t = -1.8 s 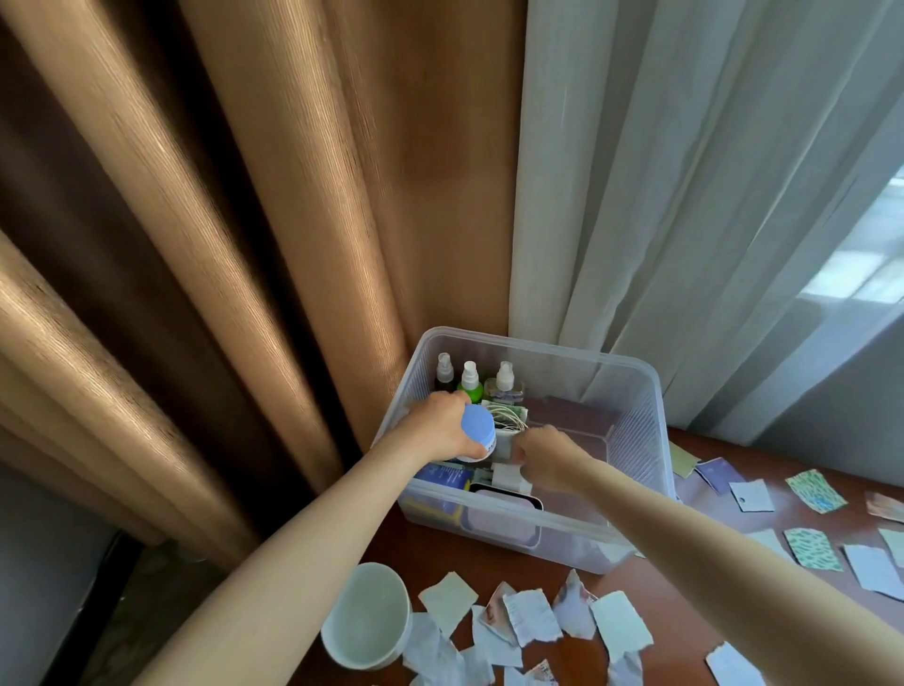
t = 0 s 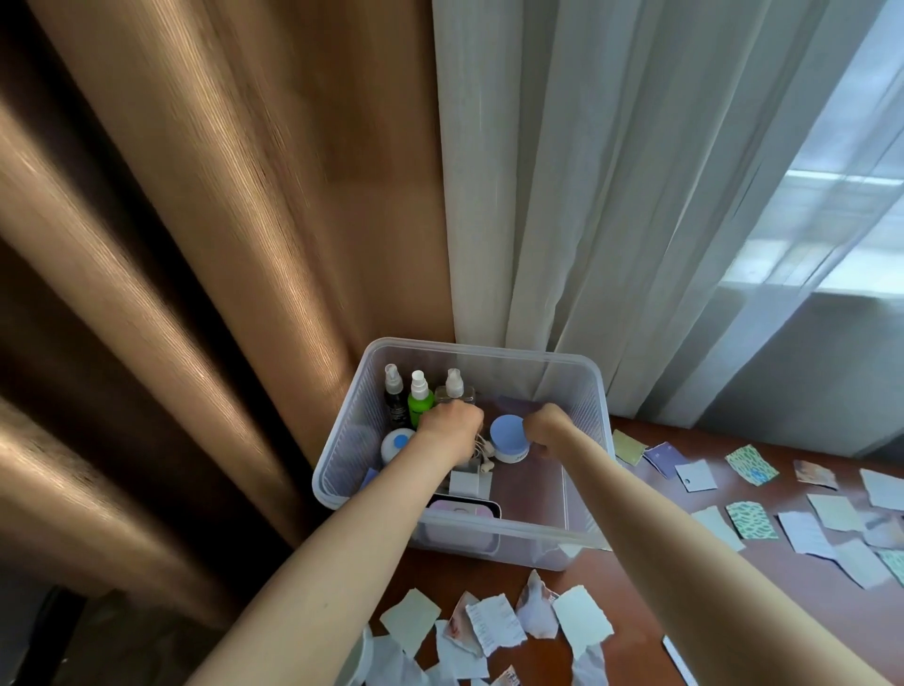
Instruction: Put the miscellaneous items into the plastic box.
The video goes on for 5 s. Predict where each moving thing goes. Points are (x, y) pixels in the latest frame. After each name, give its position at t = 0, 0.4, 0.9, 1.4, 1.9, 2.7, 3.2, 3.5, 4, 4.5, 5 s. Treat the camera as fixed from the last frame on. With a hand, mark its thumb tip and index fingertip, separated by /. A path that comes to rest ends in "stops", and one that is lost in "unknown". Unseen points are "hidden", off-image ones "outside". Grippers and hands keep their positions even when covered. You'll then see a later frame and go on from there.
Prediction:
left hand: (457, 434)/(469, 424) (488, 425)/(495, 397) (575, 447)/(575, 395) (737, 530)/(730, 474) outside outside outside outside outside outside outside
right hand: (532, 426)/(535, 429) (550, 400)/(540, 406) (669, 424)/(651, 382) (849, 556)/(832, 499) outside outside outside outside outside outside outside

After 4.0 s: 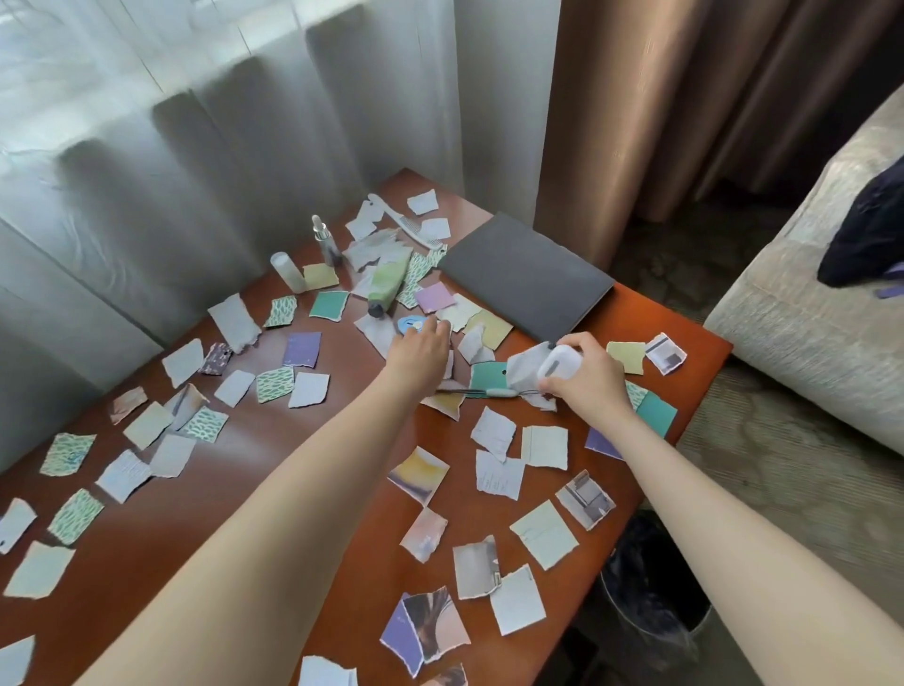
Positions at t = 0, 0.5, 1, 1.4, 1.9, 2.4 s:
white earbud case: (559, 364) (534, 342) (505, 326) (451, 291) (342, 246) (197, 279)
small light blue oval gadget: (411, 325) (407, 329) (402, 334) (398, 339) (328, 334) (149, 390)
short dark cable: (473, 392) (453, 383) (456, 379) (415, 371) (340, 286) (204, 339)
left hand: (424, 350)/(436, 326) (410, 337)/(425, 313) (410, 351)/(416, 342) (414, 319)/(401, 324) (323, 293)/(346, 305) (140, 342)/(143, 370)
right hand: (539, 374)/(558, 339) (522, 328)/(543, 311) (489, 317)/(503, 306) (437, 286)/(445, 279) (341, 233)/(328, 243) (199, 254)/(171, 282)

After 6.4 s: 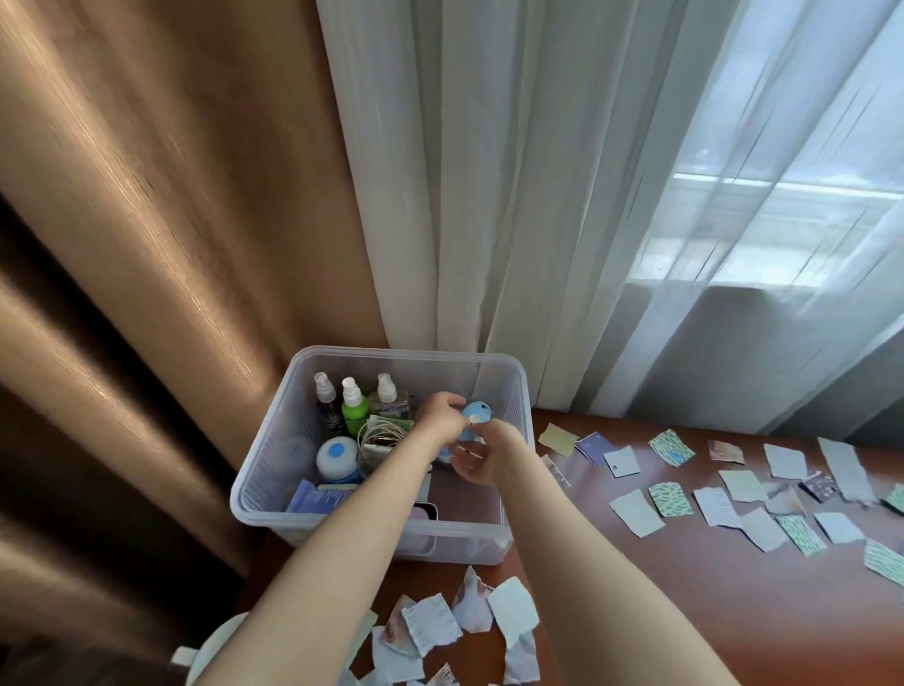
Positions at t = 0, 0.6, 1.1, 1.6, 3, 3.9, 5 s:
small light blue oval gadget: (476, 414) (481, 433) (481, 438) (480, 444) (496, 455) stops
left hand: (465, 422)/(462, 404) (471, 435)/(468, 432) (458, 445)/(464, 448) (433, 427)/(443, 432) (737, 509)/(735, 462) outside outside

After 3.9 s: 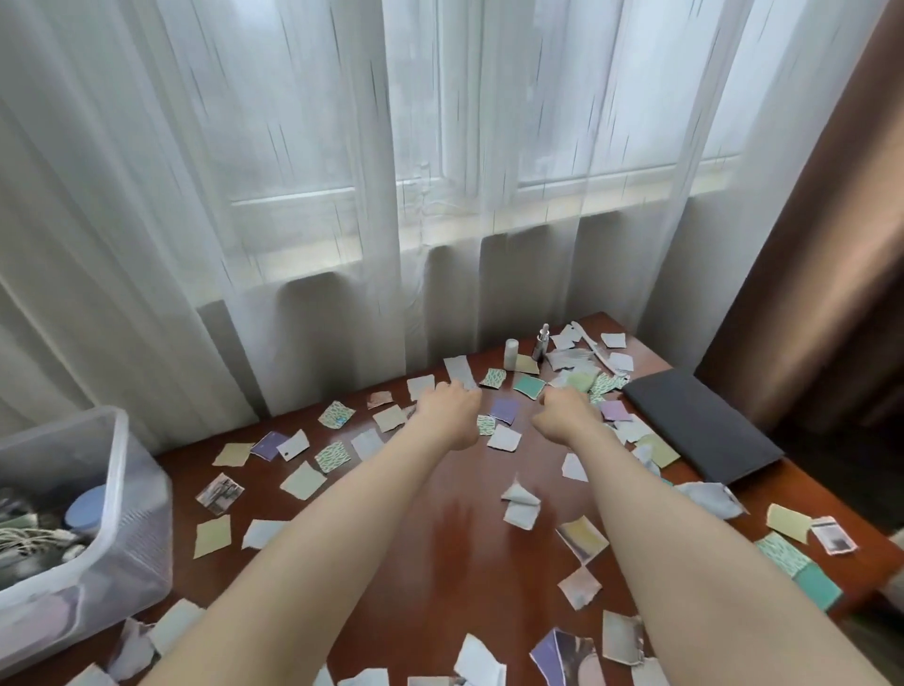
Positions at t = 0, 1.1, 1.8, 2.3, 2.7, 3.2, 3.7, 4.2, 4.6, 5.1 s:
light green tube: (581, 379) (582, 377) (577, 368) (597, 341) (578, 331) (526, 340) (422, 347) (229, 376) (26, 442) outside
white comb: (595, 348) (595, 348) (592, 341) (617, 303) (600, 292) (546, 298) (451, 314) (270, 338) (122, 402) (3, 469)
left hand: (470, 414)/(473, 388) (582, 391)/(569, 378) (577, 386)/(572, 378) (582, 366)/(587, 354) (566, 356)/(564, 345) (510, 366)/(513, 355) (402, 377)/(401, 360) (205, 404)/(186, 388) outside outside
right hand: (546, 413)/(546, 405) (627, 352)/(622, 355) (618, 364)/(622, 364) (628, 335)/(630, 336) (613, 332)/(611, 334) (563, 341)/(567, 340) (477, 351)/(479, 353) (305, 378)/(307, 378) (176, 425)/(173, 428) (72, 463)/(63, 468)

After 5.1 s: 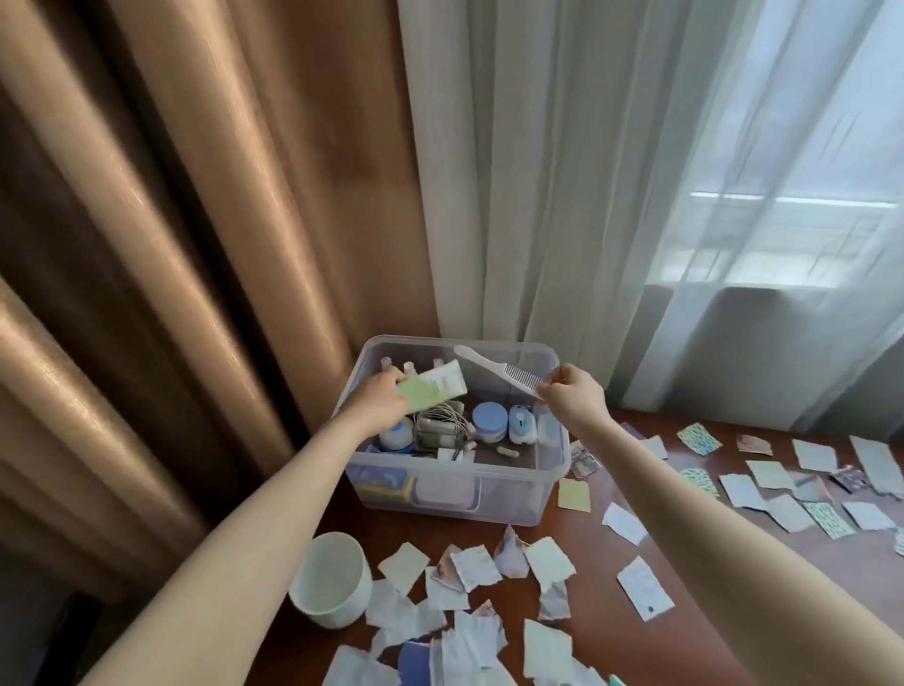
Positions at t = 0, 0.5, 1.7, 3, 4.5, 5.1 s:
light green tube: (429, 386) (432, 407) (458, 404) (523, 467) hidden hidden
white comb: (501, 369) (479, 387) (449, 452) (465, 452) stops
left hand: (401, 395)/(406, 378) (397, 399)/(411, 395) (424, 384)/(431, 392) (453, 435)/(475, 436) (622, 411)/(634, 395) (836, 454)/(832, 438)
right hand: (544, 387)/(541, 389) (528, 392)/(521, 394) (487, 434)/(484, 430) (521, 427)/(518, 415) (695, 417)/(699, 389) outside

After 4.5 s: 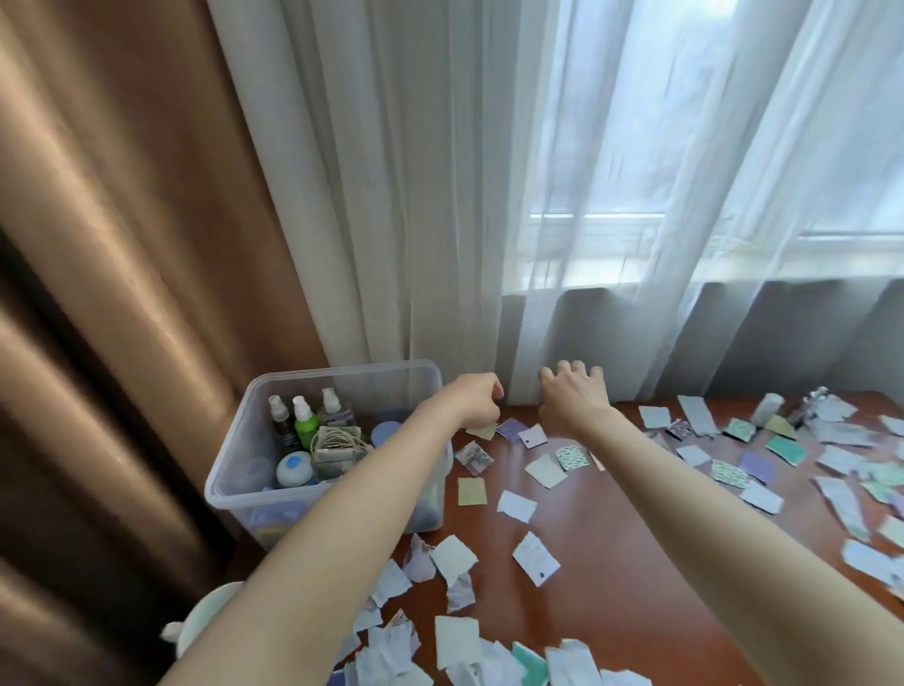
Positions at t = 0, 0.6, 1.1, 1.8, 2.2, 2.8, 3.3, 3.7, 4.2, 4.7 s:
small white cylindrical bottle: (766, 410) (766, 410) (766, 410) (766, 410) (766, 410) (763, 404) (769, 379) (749, 361) (691, 352) (578, 370)
silver dropper bottle: (807, 407) (807, 407) (807, 407) (807, 407) (807, 407) (812, 402) (822, 379) (803, 358) (736, 356) (623, 373)
left hand: (488, 405)/(499, 391) (644, 410)/(644, 398) (737, 410)/(736, 398) (783, 431)/(779, 418) (769, 421)/(749, 402) (773, 408)/(752, 406) (780, 384)/(760, 383) (761, 370)/(741, 364) (703, 363)/(683, 349) (592, 375)/(571, 366)
right hand: (547, 400)/(549, 377) (710, 410)/(712, 387) (837, 428)/(834, 402) (866, 428)/(865, 420) (827, 422)/(835, 410) (799, 409)/(801, 408) (806, 382)/(808, 382) (787, 362)/(787, 360) (717, 367)/(720, 364) (608, 385)/(615, 381)

